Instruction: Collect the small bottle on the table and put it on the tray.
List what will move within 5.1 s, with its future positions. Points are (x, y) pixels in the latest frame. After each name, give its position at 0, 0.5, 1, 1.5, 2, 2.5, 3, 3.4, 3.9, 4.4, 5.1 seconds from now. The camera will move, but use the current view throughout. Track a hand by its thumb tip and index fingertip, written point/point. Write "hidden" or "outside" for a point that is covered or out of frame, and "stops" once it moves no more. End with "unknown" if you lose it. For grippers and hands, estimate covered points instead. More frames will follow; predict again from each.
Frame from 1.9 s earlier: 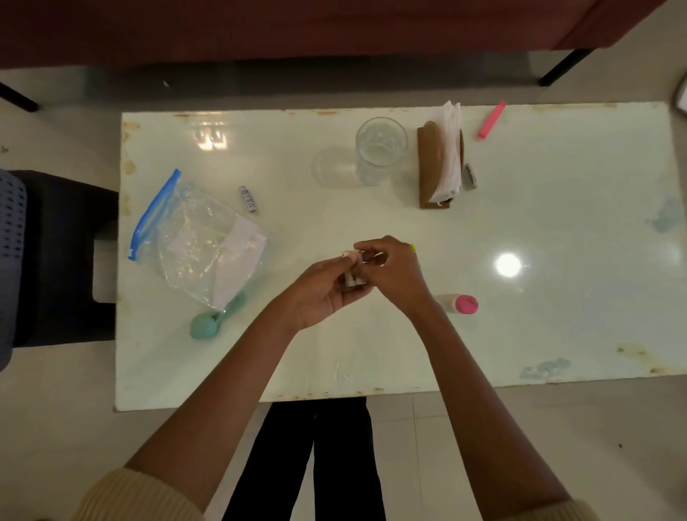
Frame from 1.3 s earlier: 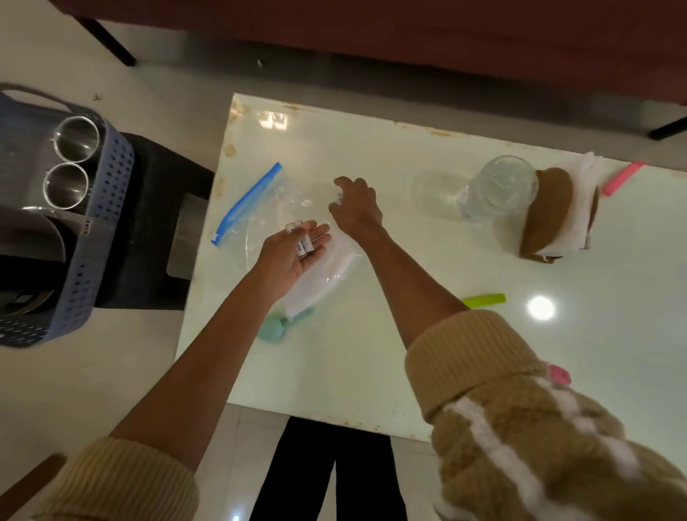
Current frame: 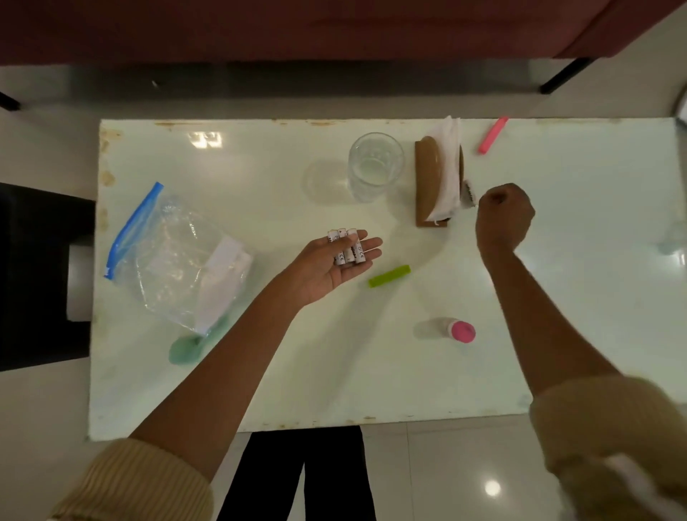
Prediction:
pair of small white vials: (342, 249) (357, 255) (347, 373) hidden hidden hidden hidden outside outside outside outside
small white vial: (356, 247) (377, 252) (415, 447) hidden hidden hidden hidden outside outside outside outside
small white vial: (469, 193) (487, 202) (417, 384) hidden hidden hidden hidden outside outside outside outside
left hand: (357, 237)/(369, 237) (376, 240)/(387, 239) (401, 347)/(455, 364) unknown
right hand: (498, 204)/(488, 198) (490, 209)/(492, 209) (458, 363)/(419, 358) unknown

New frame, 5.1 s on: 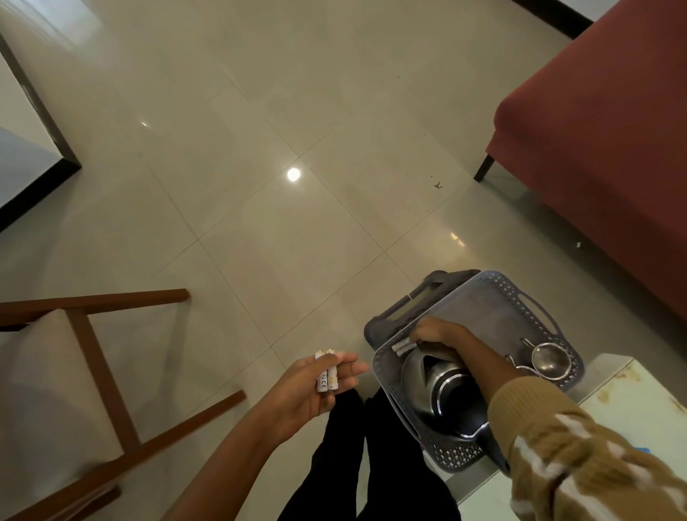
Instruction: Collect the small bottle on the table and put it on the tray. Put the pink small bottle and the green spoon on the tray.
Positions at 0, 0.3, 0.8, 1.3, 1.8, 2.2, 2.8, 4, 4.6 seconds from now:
pair of small white vials: (326, 372) (328, 372) (354, 377) (363, 383) (382, 377) (441, 326) (424, 332) (406, 343) (406, 343)
small white vial: (401, 345) (390, 355) stops
small white vial: (406, 350) (396, 360) stops
left hand: (341, 355)/(357, 360) (343, 354)/(359, 358) (379, 389)/(390, 379) (383, 414)/(397, 402) (403, 404)/(415, 391) (377, 336)/(381, 331) (363, 352)/(372, 349) (370, 398)/(382, 392) outside
right hand: (416, 342)/(420, 341) (405, 349)/(408, 354) (357, 350)/(340, 343) (379, 384)/(364, 368) (401, 381)/(391, 362) (460, 326)/(455, 322) (441, 325)/(445, 327) (443, 369)/(431, 364) outside

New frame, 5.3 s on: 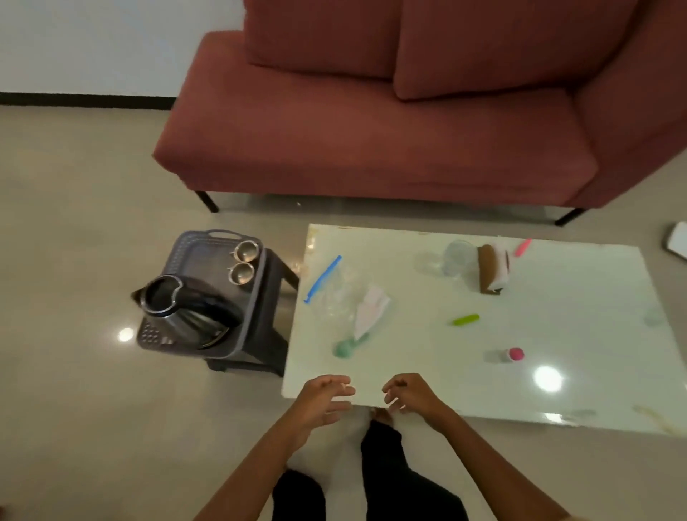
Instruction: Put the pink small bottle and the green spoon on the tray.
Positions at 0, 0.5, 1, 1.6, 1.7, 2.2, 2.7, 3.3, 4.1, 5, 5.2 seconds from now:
small bottle with pink cap: (514, 354) (481, 354) (445, 353) (326, 340) (314, 343) (286, 358) (270, 349) (99, 421) (72, 323) (88, 263) (87, 265)
green spoon: (347, 347) (347, 347) (347, 347) (347, 347) (344, 350) (364, 346) (328, 336) (158, 382) (112, 300) (213, 272) (213, 279)
left hand: (345, 384)/(353, 381) (417, 333)/(418, 336) (401, 355)/(405, 344) (337, 338)/(328, 334) (324, 340)/(316, 337) (299, 354)/(289, 348) (287, 344)/(281, 338) (133, 418)/(123, 403) (101, 323)/(89, 312) (103, 249)/(110, 258) (101, 250)/(109, 260)
right hand: (395, 395)/(385, 397) (515, 354)/(516, 341) (443, 358)/(445, 347) (354, 342)/(356, 342) (351, 357)/(348, 342) (352, 358)/(344, 352) (313, 334)/(324, 320) (128, 372)/(148, 379) (99, 292)/(117, 278) (219, 272)/(217, 266) (218, 274)/(219, 276)

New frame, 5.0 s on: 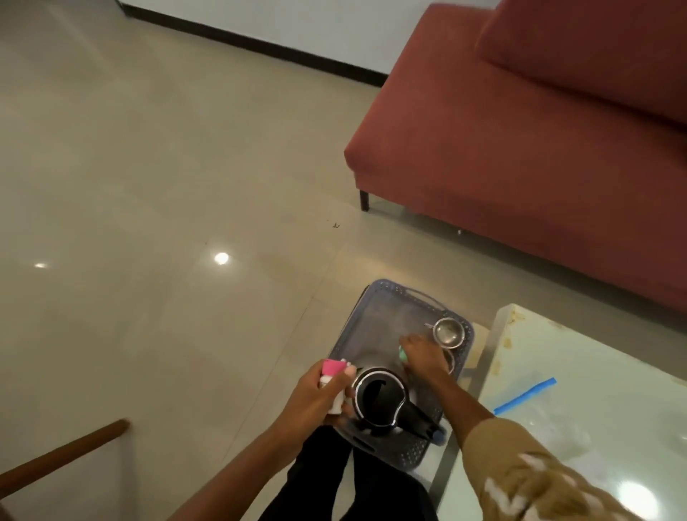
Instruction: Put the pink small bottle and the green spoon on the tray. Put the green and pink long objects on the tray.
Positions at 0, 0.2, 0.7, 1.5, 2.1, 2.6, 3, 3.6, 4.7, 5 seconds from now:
small bottle with pink cap: (334, 378) (329, 376) (339, 375) (408, 327) (404, 354) (410, 354) stops
green spoon: (404, 354) (398, 360) (414, 380) stops
left hand: (356, 368)/(355, 374) (350, 364)/(350, 371) (361, 378)/(360, 367) (367, 360)/(359, 336) (356, 383)/(363, 378) (366, 383)/(373, 376) (380, 463)/(390, 447) outside outside outside
right hand: (409, 355)/(404, 341) (403, 352)/(399, 349) (417, 349)/(407, 341) (412, 326)/(407, 314) (411, 347)/(405, 342) (425, 356)/(422, 341) (421, 452)/(416, 440) outside outside outside

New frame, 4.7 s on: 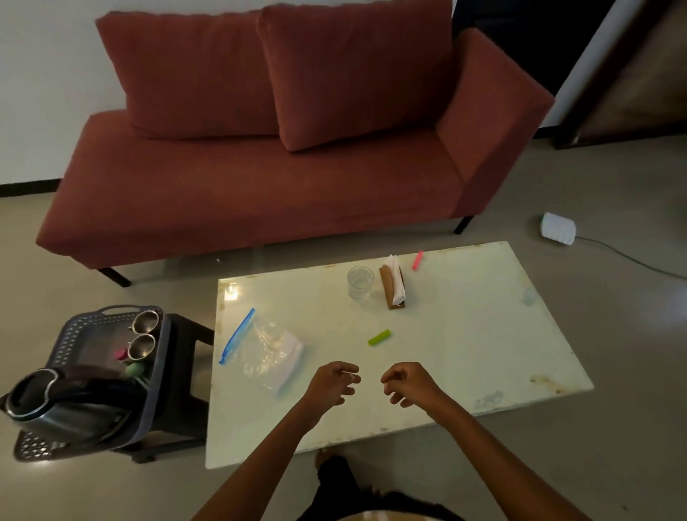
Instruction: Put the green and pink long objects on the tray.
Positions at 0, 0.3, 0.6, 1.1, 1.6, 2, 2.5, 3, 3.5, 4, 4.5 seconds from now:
long green clip: (379, 337) (379, 337) (379, 337) (378, 342) (383, 328) (378, 306) (382, 310) (418, 300) (422, 282) (410, 307) (356, 383)
long pink clip: (418, 260) (418, 260) (418, 260) (418, 260) (418, 260) (417, 259) (425, 278) (439, 286) (415, 275) (411, 302) (362, 385)
left hand: (351, 376)/(359, 374) (367, 366)/(373, 363) (361, 356)/(367, 351) (370, 355)/(372, 351) (385, 321)/(387, 322) (378, 300)/(381, 299) (385, 305)/(385, 303) (425, 287)/(422, 291) (429, 271)/(428, 271) (422, 296)/(417, 297) (362, 379)/(353, 370)
right hand: (389, 387)/(382, 385) (403, 369)/(398, 363) (389, 341)/(385, 331) (383, 340)/(382, 337) (391, 323)/(387, 325) (408, 266)/(412, 257) (427, 288)/(425, 280) (443, 292)/(451, 290) (439, 281)/(436, 281) (431, 304)/(428, 301) (366, 365)/(348, 365)

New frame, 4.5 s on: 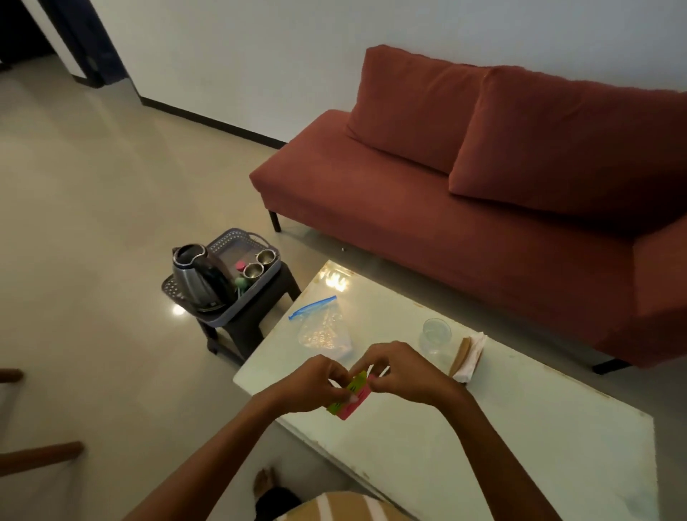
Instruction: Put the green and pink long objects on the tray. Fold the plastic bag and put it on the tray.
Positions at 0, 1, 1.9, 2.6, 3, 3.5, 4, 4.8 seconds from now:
long green clip: (348, 392) (134, 277) (193, 227) (205, 260) (205, 266) (204, 265) (210, 264) (210, 264)
long pink clip: (355, 402) (127, 284) (187, 229) (205, 261) (207, 266) (208, 265) stops
left hand: (353, 392)/(354, 382) (108, 283)/(117, 275) (165, 219)/(170, 219) (148, 229)/(153, 226) (148, 231)/(154, 229) (156, 223)/(164, 222) (180, 208)/(186, 208) (224, 233)/(232, 234)
right hand: (361, 380)/(348, 370) (145, 280)/(145, 272) (199, 233)/(198, 226) (214, 249)/(212, 255) (213, 254)/(213, 259) (215, 252)/(214, 256) (267, 230)/(265, 228) (277, 340)/(286, 338)

